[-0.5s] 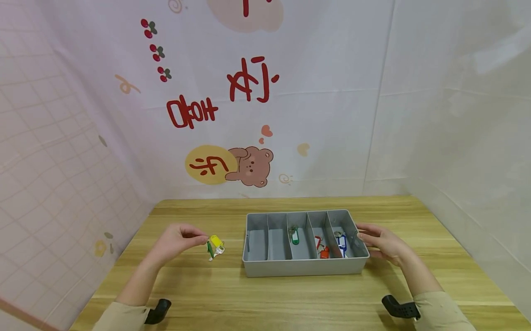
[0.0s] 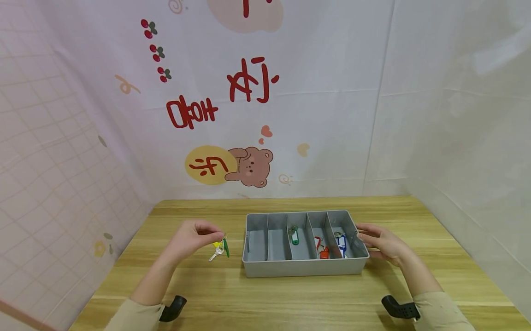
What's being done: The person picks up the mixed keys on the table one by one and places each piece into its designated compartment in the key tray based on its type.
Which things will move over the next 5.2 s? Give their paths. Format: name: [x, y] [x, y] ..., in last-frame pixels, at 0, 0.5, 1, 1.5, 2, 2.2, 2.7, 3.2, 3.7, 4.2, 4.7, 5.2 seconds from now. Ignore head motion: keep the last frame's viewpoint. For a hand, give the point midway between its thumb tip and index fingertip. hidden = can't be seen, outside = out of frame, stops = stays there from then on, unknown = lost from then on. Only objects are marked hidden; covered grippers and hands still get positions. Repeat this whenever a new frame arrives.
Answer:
key with green tag: [226, 247] [241, 241] [260, 239] [278, 236] [293, 233] [295, 232] [299, 234] [299, 237] [299, 242] [299, 244] stops
left hand: [223, 239] [239, 235] [260, 228] [278, 226] [294, 223] [297, 221] [299, 222] [300, 228] [299, 233] [300, 236] [301, 231] [302, 226]

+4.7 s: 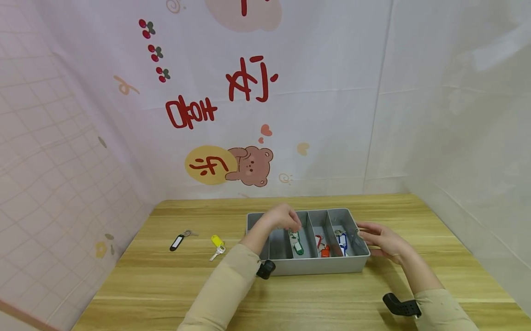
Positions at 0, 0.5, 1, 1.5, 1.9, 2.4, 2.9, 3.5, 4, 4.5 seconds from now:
left hand: [301, 230] [302, 225] [294, 220] [284, 218] [273, 215] [256, 215] [242, 220] [231, 229] [226, 235] [225, 239]

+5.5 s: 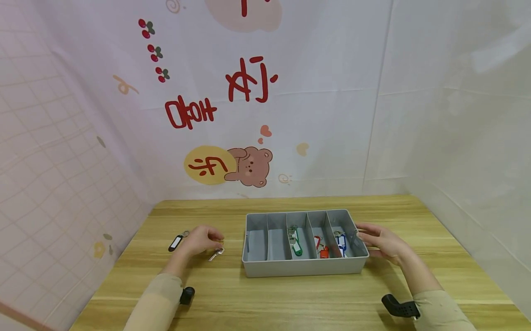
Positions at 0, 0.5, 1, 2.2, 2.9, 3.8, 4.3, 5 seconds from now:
key with yellow tag: [217, 249] [218, 249] [218, 249] [218, 244] [218, 238] [223, 231] [232, 227] [245, 224]
left hand: [222, 245] [222, 245] [221, 246] [215, 237] [215, 230] [220, 220] [228, 217] [242, 212]

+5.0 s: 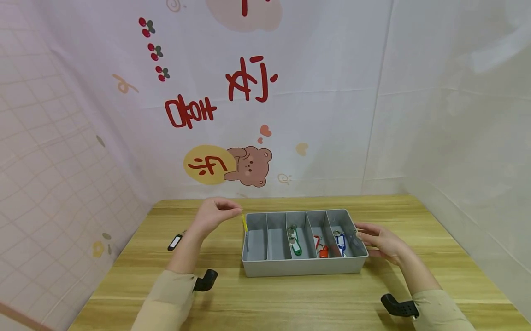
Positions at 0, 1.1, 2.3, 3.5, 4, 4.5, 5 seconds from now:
key with yellow tag: [245, 223] [274, 221] [275, 231] [274, 239] stops
left hand: [241, 211] [272, 210] [275, 221] [276, 224] [277, 216] [274, 212] [267, 213]

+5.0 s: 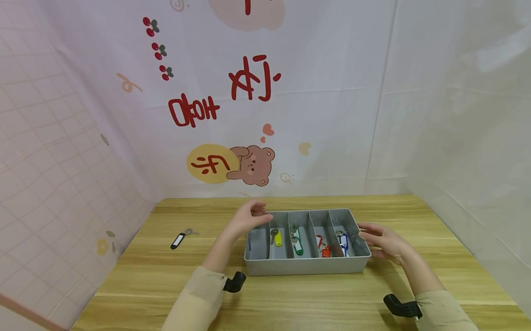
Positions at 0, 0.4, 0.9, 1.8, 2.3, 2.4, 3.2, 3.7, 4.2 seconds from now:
left hand: [270, 212] [261, 212] [244, 214] [214, 216] [196, 212] [193, 212] [186, 214] [186, 223] [184, 230]

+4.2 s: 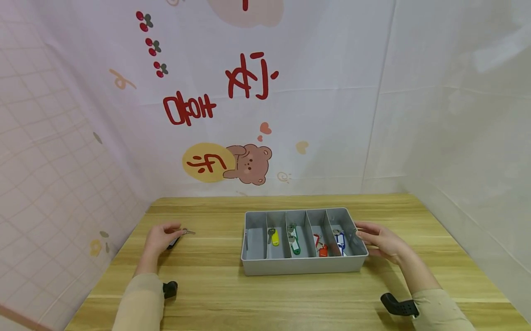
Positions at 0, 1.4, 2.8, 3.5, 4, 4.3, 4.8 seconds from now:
key with black tag: [177, 239] [184, 241] [194, 236] [198, 233] [206, 232] [212, 232] [224, 232]
left hand: [180, 230] [180, 236] [189, 226] [194, 222] [203, 221] [210, 220] [222, 218]

